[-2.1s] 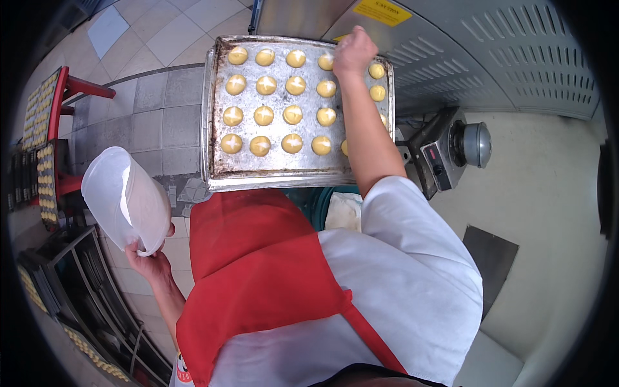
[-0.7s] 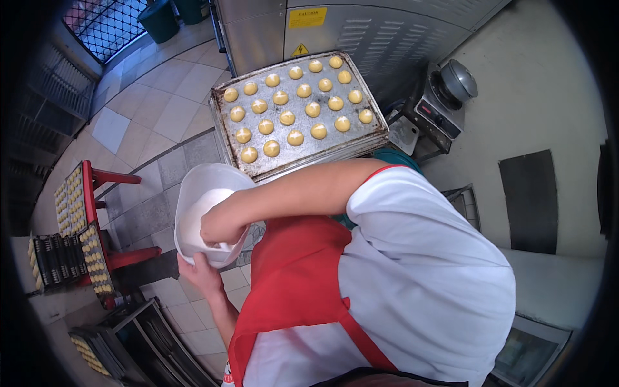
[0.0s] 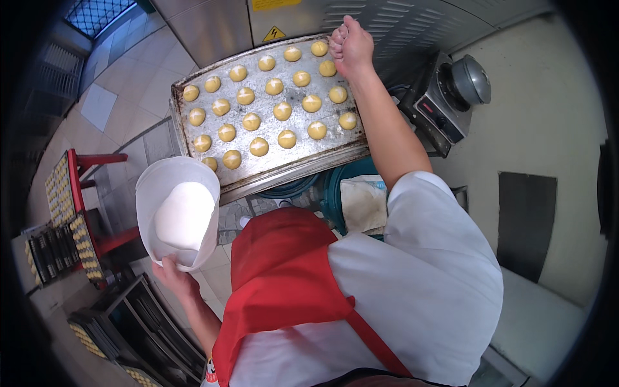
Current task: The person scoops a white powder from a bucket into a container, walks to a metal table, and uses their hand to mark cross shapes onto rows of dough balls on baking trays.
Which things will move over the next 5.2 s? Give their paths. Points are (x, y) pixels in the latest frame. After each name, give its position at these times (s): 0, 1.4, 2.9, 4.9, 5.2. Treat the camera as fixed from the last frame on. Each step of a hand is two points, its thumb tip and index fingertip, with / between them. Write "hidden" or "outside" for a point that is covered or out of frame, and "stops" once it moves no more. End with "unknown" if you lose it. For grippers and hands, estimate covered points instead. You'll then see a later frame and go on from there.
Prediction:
translucent white plastic scoop container: (178, 211) (178, 279) outside outside outside
left hand: (169, 256)/(162, 238) (183, 325)/(182, 322) outside outside outside
right hand: (346, 19)/(348, 35) (175, 320)/(172, 324) outside outside outside

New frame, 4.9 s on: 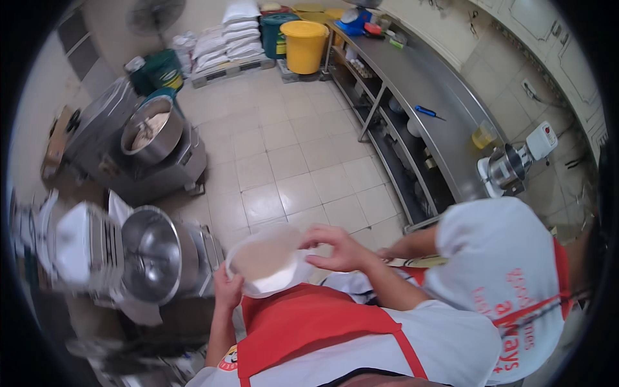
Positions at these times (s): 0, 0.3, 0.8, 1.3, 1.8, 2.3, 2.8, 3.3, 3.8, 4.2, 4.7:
translucent white plastic scoop container: (269, 259) (272, 162) (254, 92) (263, 53) (288, 12) (316, 17) hidden hidden hidden hidden hidden
left hand: (242, 272)/(243, 259) (242, 147)/(246, 142) (236, 72)/(239, 72) (247, 40)/(249, 41) (284, 5)/(283, 8) (326, 7)/(326, 7) (295, 35)/(298, 37) (319, 76)/(321, 78) (375, 174)/(375, 177) (389, 243)/(389, 243) (366, 377)/(367, 373)
right hand: (307, 259)/(301, 250) (258, 147)/(258, 144) (251, 64)/(250, 62) (275, 21)/(275, 19) (294, 91)/(295, 98) (279, 44)/(279, 47) (219, 75)/(215, 78) (233, 112)/(231, 115) (226, 131)/(221, 133) (257, 240)/(251, 242) outside

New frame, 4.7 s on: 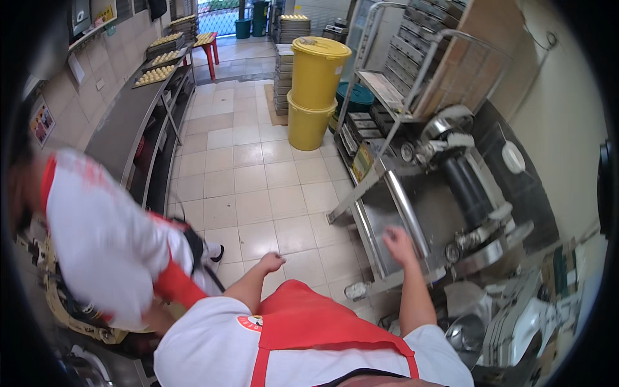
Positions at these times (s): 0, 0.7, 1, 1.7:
left hand: (285, 260)/(281, 261) (226, 147)/(227, 151) (199, 109)/(199, 114) (178, 80)/(176, 83)
right hand: (385, 238)/(388, 230) (326, 134)/(328, 138) (271, 69)/(272, 70) (241, 62)/(242, 63)

